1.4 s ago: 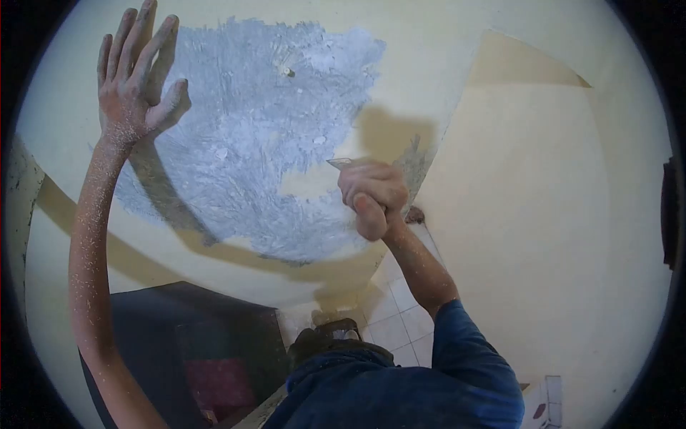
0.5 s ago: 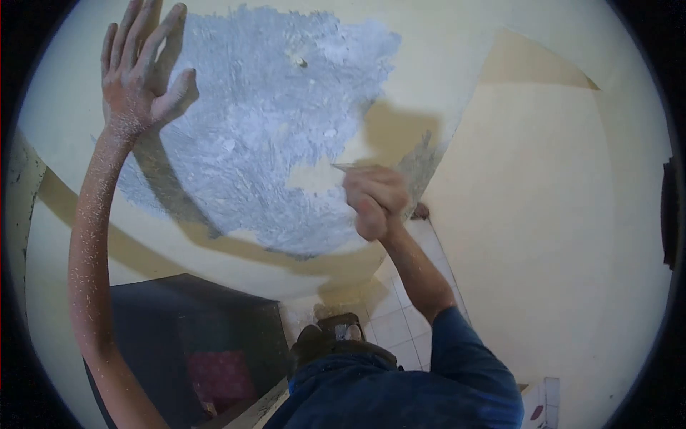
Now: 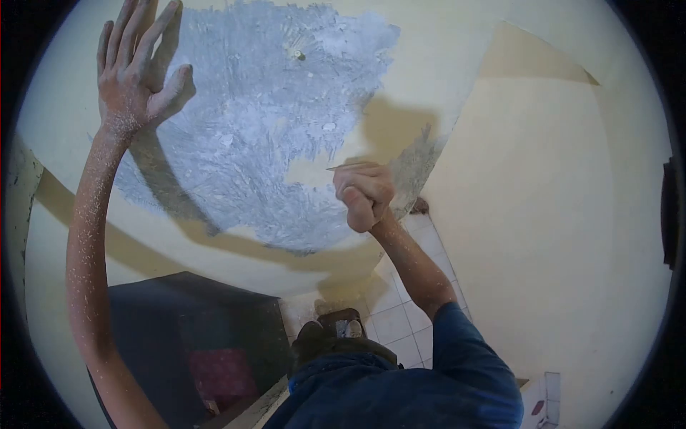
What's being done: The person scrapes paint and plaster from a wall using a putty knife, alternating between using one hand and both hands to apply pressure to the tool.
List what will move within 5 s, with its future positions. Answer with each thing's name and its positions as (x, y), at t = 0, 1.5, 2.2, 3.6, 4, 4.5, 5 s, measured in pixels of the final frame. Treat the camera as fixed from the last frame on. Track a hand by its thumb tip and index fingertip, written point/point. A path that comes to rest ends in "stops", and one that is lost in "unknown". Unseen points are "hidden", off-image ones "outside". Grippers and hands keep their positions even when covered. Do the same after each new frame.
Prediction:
metal putty knife: (341, 169) (337, 166) (331, 164) (323, 173) (335, 179) (339, 177) (339, 171)
right hand: (346, 202)/(359, 207) (339, 201)/(351, 206) (332, 195)/(343, 202) (332, 213)/(341, 217) (326, 221)/(344, 222) (345, 227)/(359, 231) (345, 218)/(355, 224)

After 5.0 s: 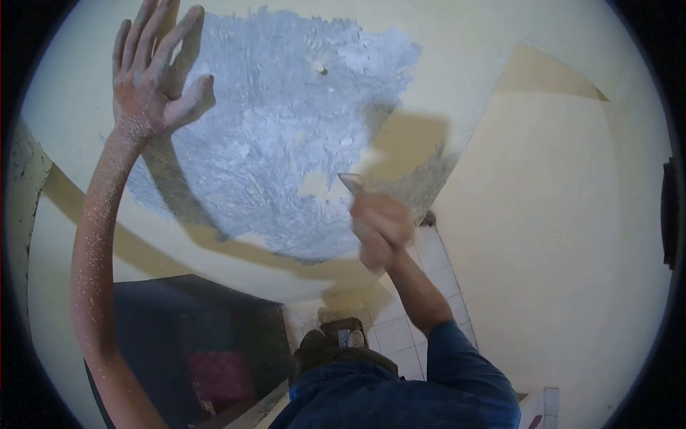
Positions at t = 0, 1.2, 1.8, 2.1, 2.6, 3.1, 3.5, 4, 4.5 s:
metal putty knife: (357, 189) (364, 192) (353, 192) (357, 189) (361, 192) (359, 193) (354, 193) (337, 192) (338, 196)
right hand: (361, 235)/(370, 241) (369, 240)/(377, 247) (346, 236)/(360, 237) (349, 241)/(357, 241) (360, 239)/(369, 244) (354, 228)/(363, 232) (358, 236)/(368, 242) (335, 235)/(349, 239) (333, 245)/(345, 246)

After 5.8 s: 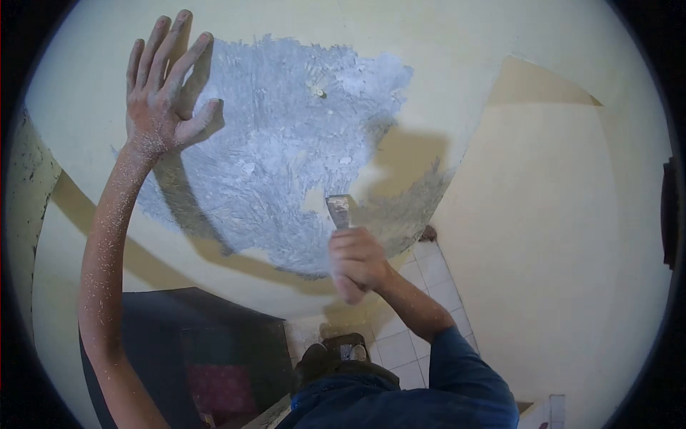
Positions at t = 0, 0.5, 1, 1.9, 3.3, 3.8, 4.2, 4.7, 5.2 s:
metal putty knife: (342, 219) (339, 215) (330, 214) (328, 196) (338, 220) (342, 214) (332, 222) (335, 224) (335, 229)
right hand: (336, 272)/(351, 271) (332, 269)/(348, 270) (323, 263)/(338, 263) (334, 217)/(340, 229) (334, 274)/(349, 280) (341, 261)/(352, 267) (323, 269)/(340, 271) (323, 267)/(338, 269) (327, 267)/(342, 274)

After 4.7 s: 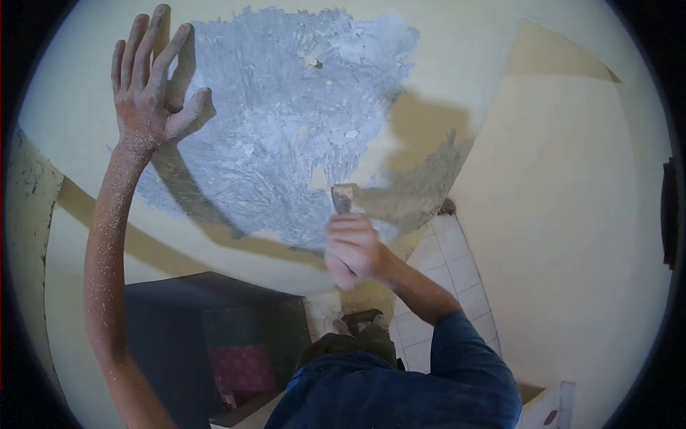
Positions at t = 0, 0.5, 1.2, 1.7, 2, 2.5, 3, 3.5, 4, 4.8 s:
metal putty knife: (343, 206) (343, 211) (343, 208) (346, 193) (344, 198) (340, 197) (338, 189) (326, 190) (333, 190) (364, 212)
right hand: (330, 254)/(347, 256) (335, 254)/(352, 261) (330, 249)/(343, 252) (338, 234)/(352, 236) (336, 254)/(350, 256) (333, 246)/(346, 250) (329, 241)/(345, 247) (306, 243)/(324, 247) (311, 236)/(324, 242) (375, 275)/(379, 278)

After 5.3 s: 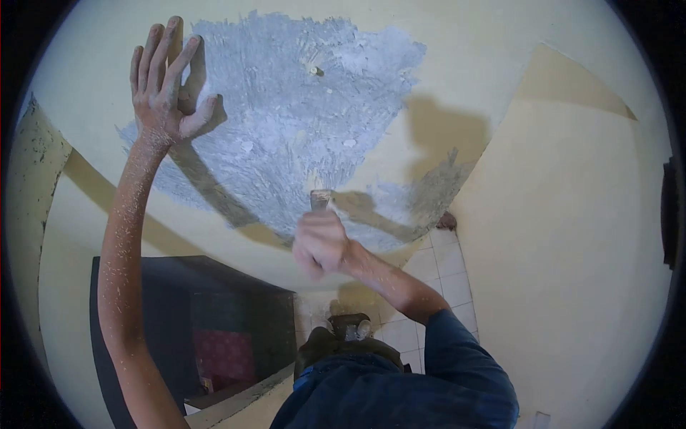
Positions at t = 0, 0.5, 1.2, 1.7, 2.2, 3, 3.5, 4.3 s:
metal putty knife: (319, 205) (320, 207) (331, 206) (330, 205) (329, 214) (381, 271) (324, 287) (306, 213)
left hand: (212, 85)/(197, 33) (211, 85)/(196, 34) (214, 84)/(196, 35) (214, 89)/(196, 36) (213, 87)/(196, 33) (294, 227)/(290, 208) (322, 268)/(330, 275) (304, 203)/(309, 216)
right hand: (312, 254)/(323, 260) (303, 248)/(317, 252) (322, 261)/(338, 264) (319, 252)/(334, 260) (309, 261)/(325, 266) (397, 292)/(389, 297) (326, 325)/(329, 317) (310, 245)/(309, 250)

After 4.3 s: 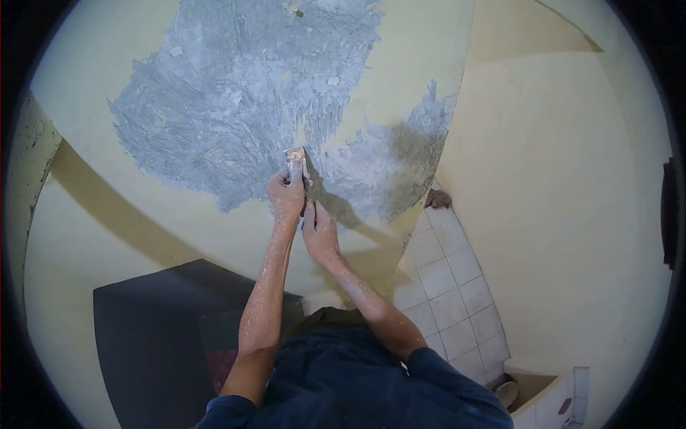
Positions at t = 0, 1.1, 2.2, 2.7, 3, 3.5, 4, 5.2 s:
metal putty knife: (299, 174) (296, 170) (299, 173) (300, 171) (300, 168) (298, 167) (299, 166) (328, 78)
left hand: (297, 164)/(303, 180) (294, 157)/(293, 178) (298, 161)/(307, 179) (299, 158)/(309, 174) (299, 156)/(310, 174) (295, 155)/(304, 175) (301, 157)/(309, 174) (180, 116)/(180, 110)
right hand: (309, 205)/(308, 214) (299, 205)/(294, 211) (309, 193)/(304, 211) (311, 192)/(308, 204) (311, 191)/(308, 204) (306, 191)/(301, 199) (310, 195)/(305, 206) (394, 80)/(367, 120)

